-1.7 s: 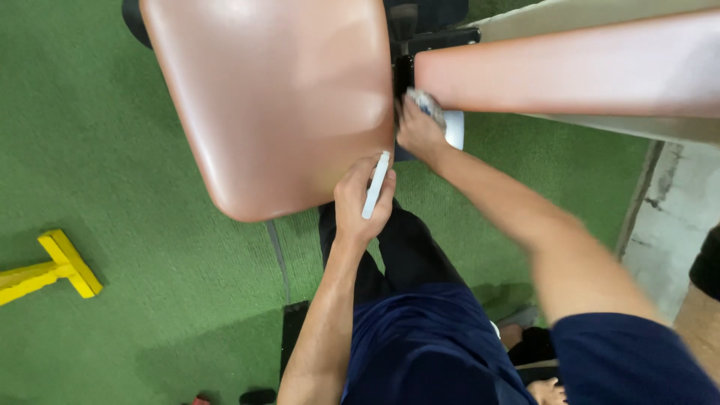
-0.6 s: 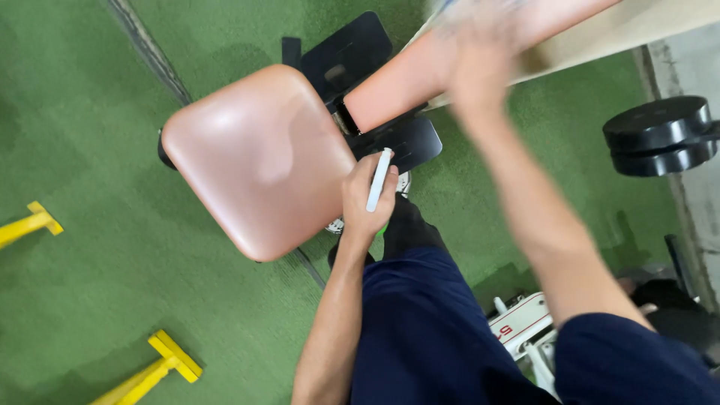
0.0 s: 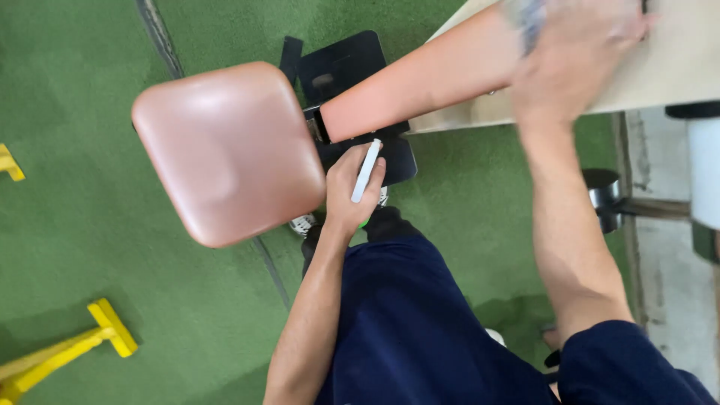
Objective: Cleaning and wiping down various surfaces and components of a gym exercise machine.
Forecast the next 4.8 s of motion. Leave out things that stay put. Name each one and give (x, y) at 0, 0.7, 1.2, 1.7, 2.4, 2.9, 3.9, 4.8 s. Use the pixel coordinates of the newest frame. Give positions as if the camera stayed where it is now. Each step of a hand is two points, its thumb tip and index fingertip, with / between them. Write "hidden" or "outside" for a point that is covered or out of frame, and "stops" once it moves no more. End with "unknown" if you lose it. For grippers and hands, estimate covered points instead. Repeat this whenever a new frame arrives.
green spray bottle with white head: (366, 173) (405, 182) (413, 194) (396, 217) (395, 225) (395, 219) (371, 210) (357, 208)
blue and white cleaning cloth: (538, 25) (456, 85) (481, 102) (529, 95) (542, 75) (382, 136) (354, 145) (366, 145)
left hand: (379, 161)/(377, 146) (417, 169)/(410, 156) (428, 184)/(424, 169) (411, 207)/(409, 193) (410, 214)/(405, 201) (403, 205)/(396, 195) (376, 199)/(370, 190) (360, 198)/(354, 193)
right hand: (548, 45)/(553, 9) (467, 118)/(449, 104) (444, 112)/(472, 99) (534, 92)/(521, 91) (515, 88)/(559, 73) (387, 127)/(387, 121) (357, 138)/(365, 129) (368, 146)/(366, 136)

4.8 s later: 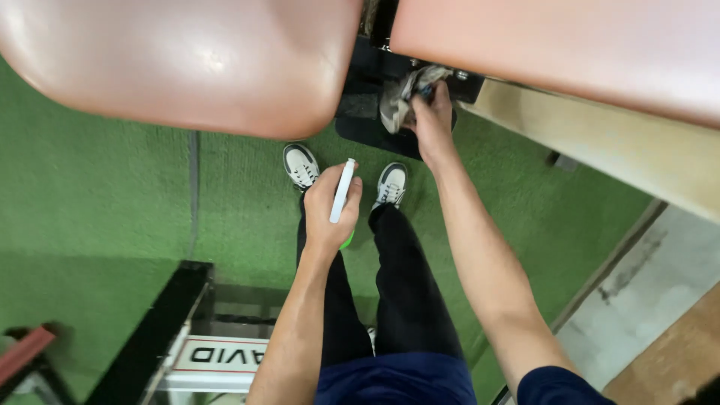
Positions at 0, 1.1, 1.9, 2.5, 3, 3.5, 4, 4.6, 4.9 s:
green spray bottle with white head: (342, 194) (376, 159) (373, 152) (366, 155) (362, 155) (360, 157) (353, 156) (347, 157) (345, 155)
blue and white cleaning cloth: (409, 93) (403, 71) (409, 76) (402, 69) (406, 78) (409, 85) hidden hidden hidden
left hand: (356, 180)/(352, 165) (383, 150)/(379, 138) (377, 141)/(374, 133) (371, 144)/(366, 132) (367, 144)/(360, 132) (364, 145)/(358, 134) (357, 145)/(349, 131) (351, 143)/(340, 129) (349, 143)/(341, 131)
right hand: (413, 97)/(419, 79) (406, 92)/(406, 66) (402, 98)/(400, 70) (394, 97)/(397, 70) (354, 75)/(346, 60) (401, 109)/(390, 98) (351, 92)/(343, 80) (362, 107)/(353, 94) (362, 94)/(352, 80)

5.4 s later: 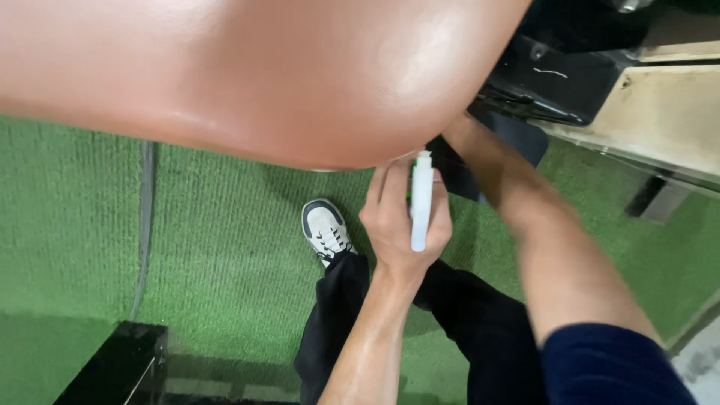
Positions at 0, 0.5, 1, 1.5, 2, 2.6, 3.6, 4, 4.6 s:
green spray bottle with white head: (421, 202) (432, 213) (472, 203) (506, 217) (514, 220) (483, 221) (442, 225) (424, 217) (418, 209)
blue and white cleaning cloth: hidden (456, 89) (491, 45) (600, 70) (585, 78) (554, 79) (408, 123) (524, 133) (474, 147)
left hand: (429, 178)/(415, 150) (442, 190)/(431, 165) (484, 180)/(478, 155) (517, 196)/(515, 174) (526, 201)/(523, 178) (495, 199)/(487, 179) (451, 203)/(441, 184) (435, 199)/(424, 181) (432, 192)/(420, 179)
right hand: (406, 95)/(391, 70) (452, 110)/(447, 90) (517, 84)/(494, 46) (561, 91)/(597, 67) (563, 96)/(596, 72) (537, 99)/(564, 74) (371, 135)/(369, 127) (514, 172)/(515, 135) (384, 164)/(378, 147)

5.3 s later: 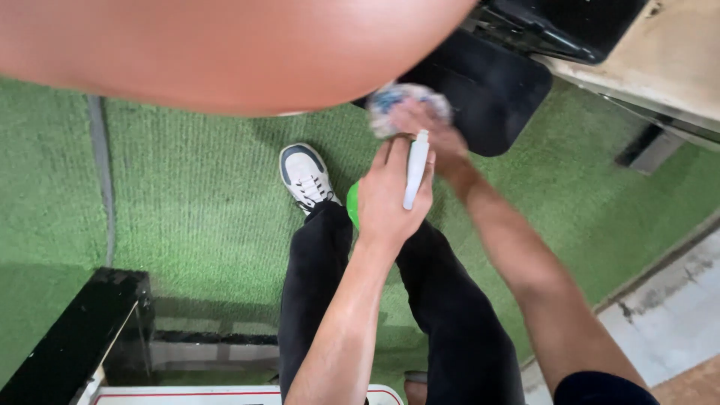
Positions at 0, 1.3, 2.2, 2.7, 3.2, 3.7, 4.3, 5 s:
green spray bottle with white head: (413, 173) (481, 196) outside hidden hidden hidden hidden hidden
blue and white cleaning cloth: (407, 109) (542, 75) (495, 277) outside hidden hidden hidden hidden
left hand: (430, 157)/(413, 141) (500, 182)/(481, 166) outside unknown
right hand: (408, 138)/(391, 114) (556, 113)/(546, 74) (509, 277)/(505, 237) outside unknown

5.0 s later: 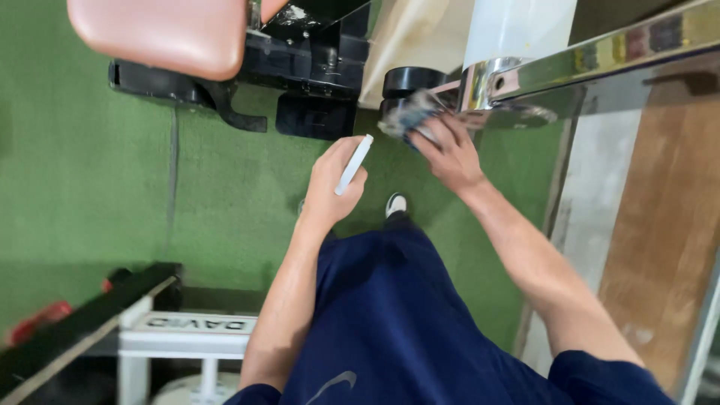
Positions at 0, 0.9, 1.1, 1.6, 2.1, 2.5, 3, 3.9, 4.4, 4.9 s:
green spray bottle with white head: (353, 165) (402, 218) (395, 217) (378, 202) (369, 204) (418, 191) (479, 196) (585, 242) (674, 263) outside
blue and white cleaning cloth: (413, 116) (374, 119) (418, 134) (403, 80) (397, 85) (446, 132) (544, 159) outside (645, 72) outside
left hand: (355, 166)/(363, 138) (407, 216)/(398, 194) (399, 213)/(393, 189) (381, 199)/(381, 172) (377, 200)/(377, 175) (423, 186)/(426, 159) (488, 180)/(481, 158) (609, 214)/(623, 185) outside outside
right hand: (427, 147)/(410, 138) (399, 142)/(387, 126) (440, 150)/(426, 136) (384, 96)/(392, 76) (402, 121)/(388, 103) (459, 121)/(458, 105) (574, 168)/(557, 151) outside (620, 128)/(606, 120) outside

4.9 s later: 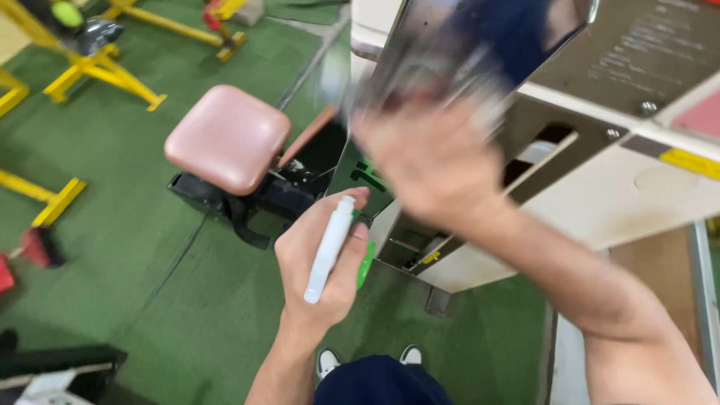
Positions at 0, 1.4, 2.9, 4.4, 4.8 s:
green spray bottle with white head: (331, 250) (471, 206) (436, 224) (415, 227) (419, 229)
blue and white cleaning cloth: (428, 84) (522, 121) (405, 146) (390, 177) (459, 129)
left hand: (357, 226)/(355, 198) (485, 192)/(482, 171) (442, 209)/(432, 197) (424, 215)/(418, 204) (430, 219)/(426, 209)
right hand: (396, 139)/(366, 115) (523, 151)/(518, 128) (416, 171)/(408, 147) (399, 201)/(394, 178) (456, 153)/(437, 136)

